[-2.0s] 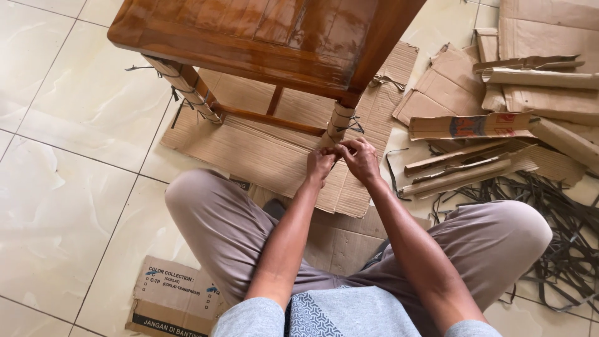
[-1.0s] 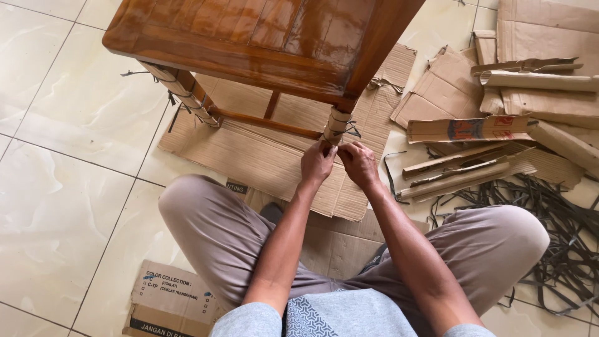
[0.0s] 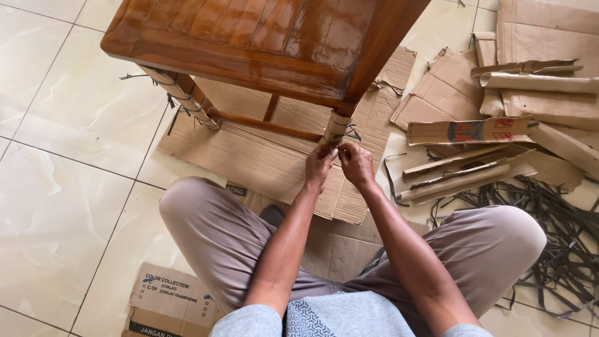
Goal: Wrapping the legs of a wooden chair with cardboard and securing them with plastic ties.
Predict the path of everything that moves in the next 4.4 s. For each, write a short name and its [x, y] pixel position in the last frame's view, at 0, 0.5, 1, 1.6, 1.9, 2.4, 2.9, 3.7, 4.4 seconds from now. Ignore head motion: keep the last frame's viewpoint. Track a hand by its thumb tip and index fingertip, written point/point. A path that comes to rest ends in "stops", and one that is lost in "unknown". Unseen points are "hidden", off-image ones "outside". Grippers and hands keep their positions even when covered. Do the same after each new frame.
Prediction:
left hand: [337, 150]/[335, 146] [335, 156]/[333, 156] [336, 152]/[331, 158] [328, 153]/[327, 149] [326, 151]/[326, 149] [330, 156]/[335, 154] [330, 154]/[331, 151] stops
right hand: [339, 152]/[338, 148] [340, 155]/[338, 151] [342, 151]/[343, 149] [348, 143]/[352, 143] [350, 143]/[355, 143] [342, 148]/[341, 144] [334, 154]/[333, 148] stops

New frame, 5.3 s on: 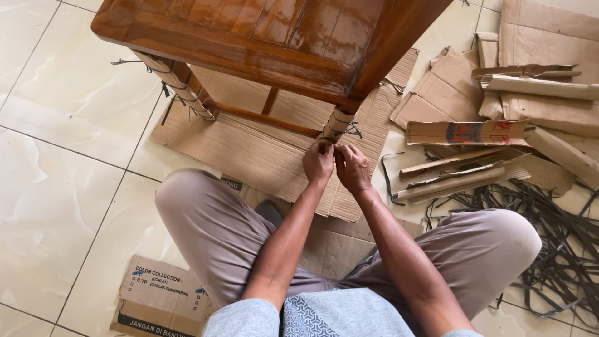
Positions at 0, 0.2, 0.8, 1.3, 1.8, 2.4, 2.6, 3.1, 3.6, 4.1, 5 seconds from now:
black plastic tie: hidden hidden hidden hidden hidden hidden hidden hidden hidden [432, 231] [392, 201]
left hand: [332, 144]/[328, 148] [333, 145]/[328, 149] [332, 150]/[330, 149] [331, 150]/[327, 151] [331, 152]/[327, 150] [340, 161]/[338, 157] [350, 169]/[349, 164] [380, 195]/[381, 191] [408, 228]/[408, 225] [407, 232]/[407, 228] [390, 202]/[387, 198]
right hand: [336, 151]/[334, 148] [337, 151]/[335, 147] [338, 153]/[335, 146] [348, 144]/[352, 144] [352, 138]/[358, 139] [374, 140]/[376, 136] [382, 146]/[383, 143] [390, 165]/[390, 162] [423, 221]/[424, 219] [427, 247]/[428, 242] [395, 217]/[393, 211]

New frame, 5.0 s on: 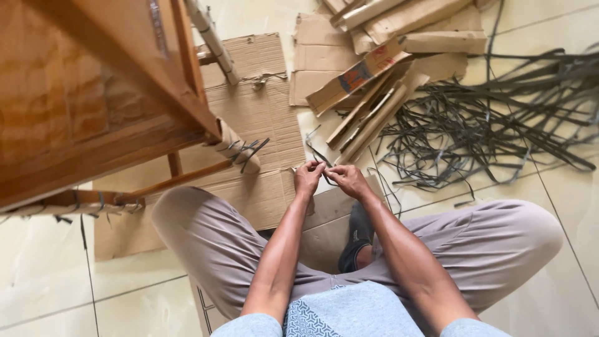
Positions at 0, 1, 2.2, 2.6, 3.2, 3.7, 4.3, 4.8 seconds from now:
black plastic tie: [322, 163] [249, 191] [246, 179] [249, 168] [225, 166] [213, 170] [222, 174] [217, 171]
left hand: [324, 164]/[322, 162] [237, 184]/[244, 185] [221, 188]/[225, 186] [225, 172]/[217, 167] [224, 169]/[217, 158] [219, 182]/[210, 172] [227, 170]/[231, 172] [216, 167]/[218, 171]
right hand: [328, 175]/[325, 171] [260, 192]/[262, 191] [264, 175]/[271, 175] [276, 136]/[280, 139] [239, 139]/[236, 144] [243, 122]/[241, 125] [229, 142]/[227, 141] [245, 144]/[242, 141]

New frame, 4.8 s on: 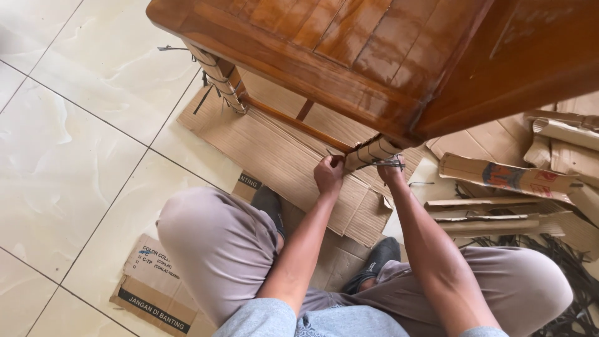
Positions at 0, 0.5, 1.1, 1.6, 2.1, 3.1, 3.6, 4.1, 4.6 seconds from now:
black plastic tie: [337, 159] [362, 171] [373, 197] [371, 199] [364, 204] [363, 195] stops
left hand: [345, 160]/[340, 162] [360, 173]/[359, 167] [369, 185]/[364, 185] [370, 187]/[362, 188] [367, 191]/[363, 193] [362, 196]/[358, 193] [357, 188]/[359, 195] [363, 192]/[360, 191] [363, 199]/[362, 193]
right hand: [377, 157]/[377, 152] [378, 172]/[379, 171] [378, 200]/[379, 200] [373, 210]/[371, 208] [365, 208]/[374, 198] [375, 203]/[368, 196] [368, 198]/[369, 196] stops

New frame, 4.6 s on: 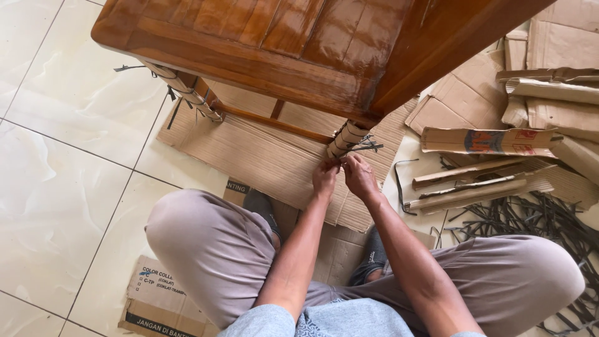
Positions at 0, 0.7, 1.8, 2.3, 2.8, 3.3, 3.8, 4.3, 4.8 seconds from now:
right hand: [343, 164]/[340, 160] [347, 160]/[348, 157] [354, 149]/[360, 159] [352, 151]/[356, 159] [346, 161]/[344, 153] [342, 161]/[341, 157] [343, 163]/[343, 156] [345, 157]/[348, 154] [343, 158]/[343, 154]

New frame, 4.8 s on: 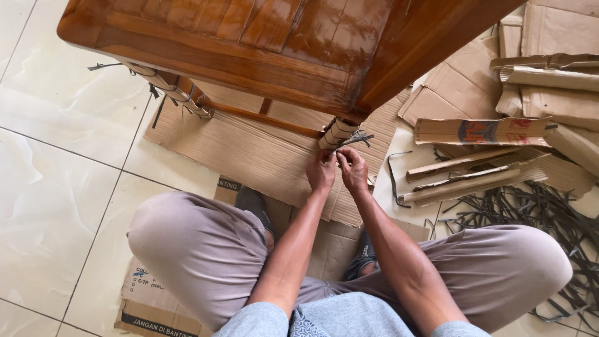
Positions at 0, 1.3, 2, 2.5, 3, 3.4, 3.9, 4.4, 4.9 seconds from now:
black plastic tie: [335, 153] [337, 154] [337, 154] [339, 153] [340, 156] [338, 158] [337, 160] [336, 159] [344, 139]
left hand: [335, 155]/[331, 155] [337, 153]/[335, 156] [333, 153]/[333, 155] [333, 151]/[335, 150] [340, 156]/[340, 159] [339, 148]/[338, 151] [337, 148]/[337, 150] [339, 149]/[334, 150] [344, 166]/[342, 163]
right hand: [338, 154]/[338, 150] [339, 152]/[338, 149] [340, 154]/[343, 152] [347, 153]/[348, 156] [344, 158]/[344, 160] [342, 158]/[342, 160] [340, 161]/[341, 164] [335, 171]/[338, 171] [351, 180]/[352, 177]

